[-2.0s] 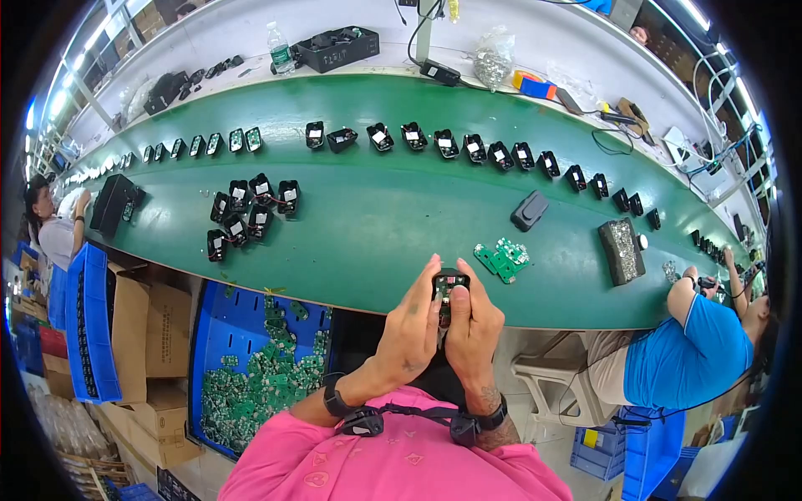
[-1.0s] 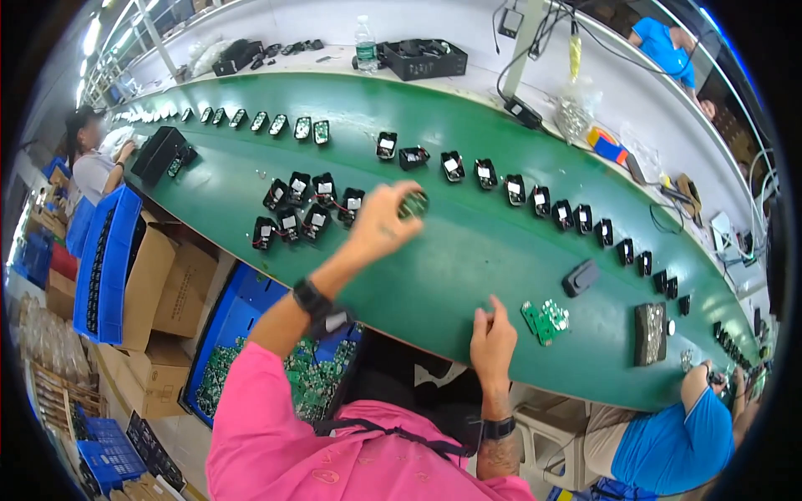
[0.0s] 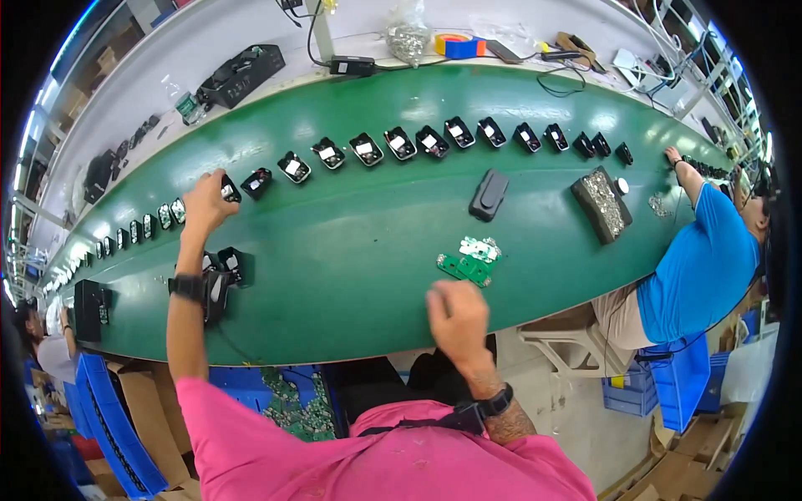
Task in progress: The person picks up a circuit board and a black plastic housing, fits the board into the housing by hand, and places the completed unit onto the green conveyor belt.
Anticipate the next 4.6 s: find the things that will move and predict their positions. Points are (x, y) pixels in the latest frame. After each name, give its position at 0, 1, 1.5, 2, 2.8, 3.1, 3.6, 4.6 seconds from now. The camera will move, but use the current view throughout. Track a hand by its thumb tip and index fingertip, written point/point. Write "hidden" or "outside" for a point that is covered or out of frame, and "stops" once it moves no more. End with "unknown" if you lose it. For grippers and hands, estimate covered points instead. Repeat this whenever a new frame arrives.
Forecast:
black housing with fitted circuit board: (207, 191) (195, 202) stops
black plastic housing: (228, 190) (385, 300) (385, 300) (387, 299) (387, 315) (385, 318) (373, 318) (386, 332)
green circuit board: hidden (379, 339) (379, 293) (393, 294) (385, 319) (386, 325) (391, 324) (406, 333)
left hand: (232, 207)/(223, 176) (377, 345)/(393, 340) (361, 343)/(371, 333) (381, 303)/(376, 269) (387, 325)/(381, 286) (386, 332)/(372, 288) (386, 337)/(365, 294) (399, 354)/(393, 317)
right hand: (434, 296)/(439, 286) (395, 332)/(396, 337) (394, 285)/(398, 296) (409, 290)/(415, 297) (392, 320)/(393, 315) (400, 326)/(399, 319) (410, 331)/(410, 332) (415, 345)/(415, 341)

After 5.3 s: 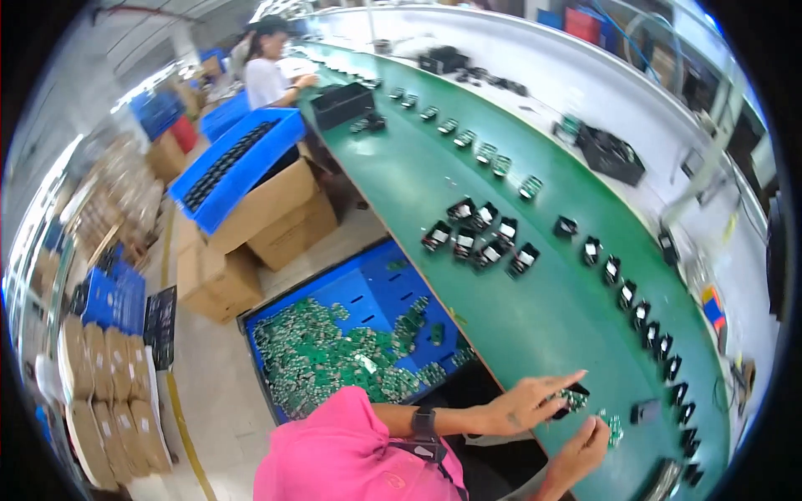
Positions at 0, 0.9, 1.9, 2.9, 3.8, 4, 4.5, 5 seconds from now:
black plastic housing: (573, 397) (562, 401) (555, 420) (561, 431) (532, 426) (535, 418) (571, 382) (525, 176)
green circuit board: (566, 403) (559, 424) (552, 422) (561, 430) (533, 427) (538, 416) (572, 381) (525, 175)
left hand: (561, 402)/(582, 371) (552, 413)/(573, 386) (544, 419)/(561, 401) (554, 421)/(567, 405) (537, 423)/(549, 409) (539, 401)/(547, 397) (557, 395)/(590, 355) (515, 187)/(524, 168)
right hand: (589, 417)/(584, 419) (572, 421)/(564, 430) (557, 421)/(557, 433) (566, 425)/(573, 411) (543, 429)/(537, 421) (551, 416)/(538, 423) (569, 388)/(582, 372) (540, 370)/(555, 359)

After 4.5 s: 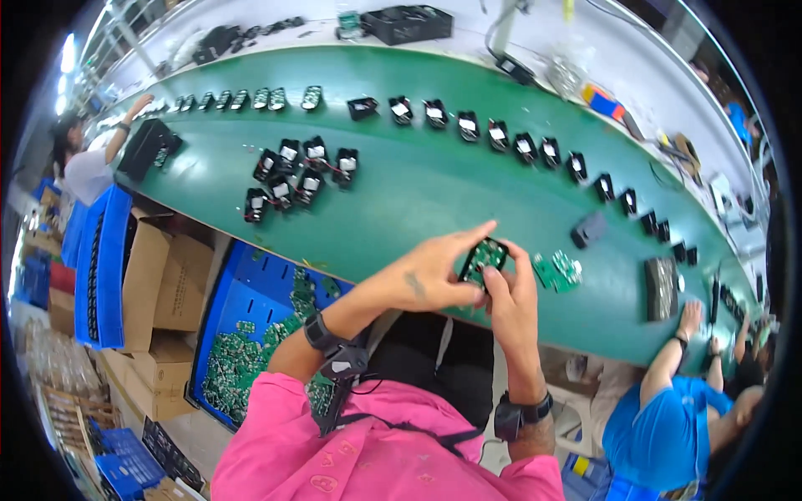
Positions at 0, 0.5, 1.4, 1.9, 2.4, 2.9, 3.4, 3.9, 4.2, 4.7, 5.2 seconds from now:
black plastic housing: (484, 262) (327, 93) stops
green circuit board: (484, 261) (326, 92) stops
black plastic housing: (362, 109) (362, 109) (364, 108) (483, 270) (480, 259) (480, 259) (480, 259) (480, 259) (480, 262) (487, 272) (483, 277)
green circuit board: (566, 267) (566, 267) (566, 267) (569, 273) (468, 312) (488, 269) (486, 281) (488, 270) (480, 272) (478, 281) (482, 286)
left hand: (476, 286)/(489, 221) (327, 105)/(328, 82) (354, 123)/(355, 106) (459, 266)/(483, 262) (468, 321)/(467, 323) (441, 299)/(447, 298) (442, 289)/(446, 283) (462, 285)/(449, 244) (476, 287)/(478, 244) (478, 291)/(483, 253) (476, 300)/(478, 259)
right hand: (487, 269)/(494, 243) (452, 264)/(461, 244) (505, 280)/(509, 274) (566, 286)/(579, 276) (489, 326)/(498, 304) (511, 263)/(503, 271) (508, 276)/(501, 283) (506, 267)/(502, 273) (499, 272)/(498, 279) (497, 283)/(502, 276) (497, 298)/(503, 295)

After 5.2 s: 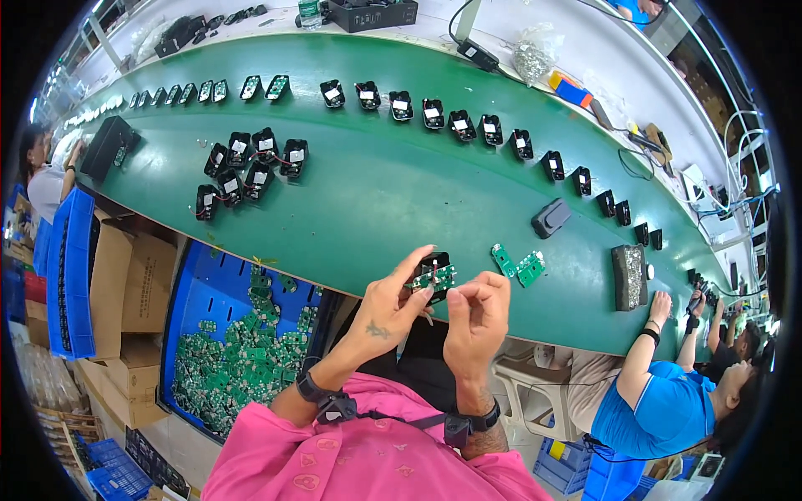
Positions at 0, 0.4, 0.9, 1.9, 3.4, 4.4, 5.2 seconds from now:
black plastic housing: (434, 271) (437, 283) (435, 292) (435, 289) (436, 290) (451, 334) (449, 365)
green circuit board: (434, 279) (435, 293) (433, 304) (437, 312) (444, 305) (459, 337) (444, 367)
left hand: (429, 293)/(430, 251) (428, 306)/(431, 260) (426, 317)/(429, 268) (430, 321)/(442, 270) (421, 294)/(433, 267) (442, 336)/(456, 294) (428, 370)/(450, 340)
right hand: (451, 291)/(456, 288) (437, 300)/(445, 290) (442, 315)/(442, 311) (451, 323)/(453, 320) (458, 304)/(459, 302) (467, 328)/(464, 339) (446, 361)/(454, 369)

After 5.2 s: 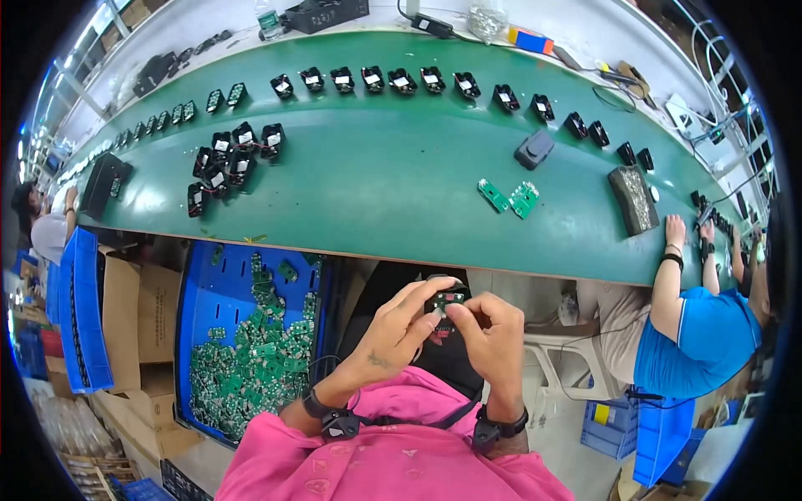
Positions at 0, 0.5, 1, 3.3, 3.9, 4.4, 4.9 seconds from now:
black plastic housing: (451, 304) (446, 306) (447, 297) (425, 191) (321, 117) (247, 89) (241, 88)
green circuit board: (447, 309) (442, 312) (446, 299) (425, 191) (320, 115) (247, 88) (240, 87)
left hand: (433, 320)/(451, 282) (432, 315)/(440, 280) (434, 304)/(437, 273) (427, 231)/(424, 185) (347, 147)/(338, 115) (251, 102)/(239, 98) (297, 98)/(273, 86)
right hand: (451, 308)/(463, 317) (457, 302)/(457, 289) (457, 301)/(465, 268) (443, 211)/(441, 193) (367, 193)/(381, 146) (391, 216)/(389, 199) (392, 214)/(391, 201)

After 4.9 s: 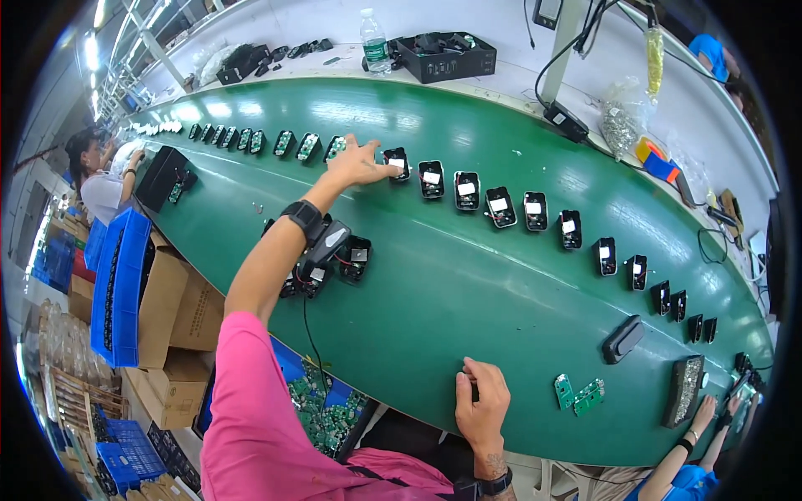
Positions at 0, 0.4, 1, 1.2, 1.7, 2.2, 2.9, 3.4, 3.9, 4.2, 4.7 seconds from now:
black plastic housing: (365, 159) hidden hidden hidden (342, 314) stops
black plastic housing: (396, 163) (394, 159) (370, 327) (369, 336) (359, 334) stops
black plastic housing: (431, 179) (431, 179) (431, 179) (431, 179) (403, 172) (492, 381) (500, 394) (500, 394) (509, 398) (508, 411) (510, 427)
green circuit board: (564, 391) (564, 391) (564, 391) (564, 391) (564, 391) (561, 401) (508, 385) (502, 385) (502, 389) (498, 405) (495, 426)
left hand: (398, 172)/(373, 142) (407, 168)/(381, 145) (370, 336)/(367, 285) (383, 331)/(375, 266) (408, 187)/(392, 161) (475, 397)/(500, 351) (487, 379)/(490, 371) (487, 385)/(489, 375) (502, 398)/(519, 363) (501, 409)/(517, 374) (496, 429)/(514, 391)
right hand: (465, 376)/(469, 363) (467, 376)/(470, 364) (464, 375)/(467, 362) (481, 397)/(484, 387) (549, 416)/(563, 407) (563, 409)/(557, 407) (533, 382)/(518, 379) (521, 378)/(514, 375) (522, 382)/(531, 375) (521, 402)/(527, 394) (505, 419)/(507, 416)

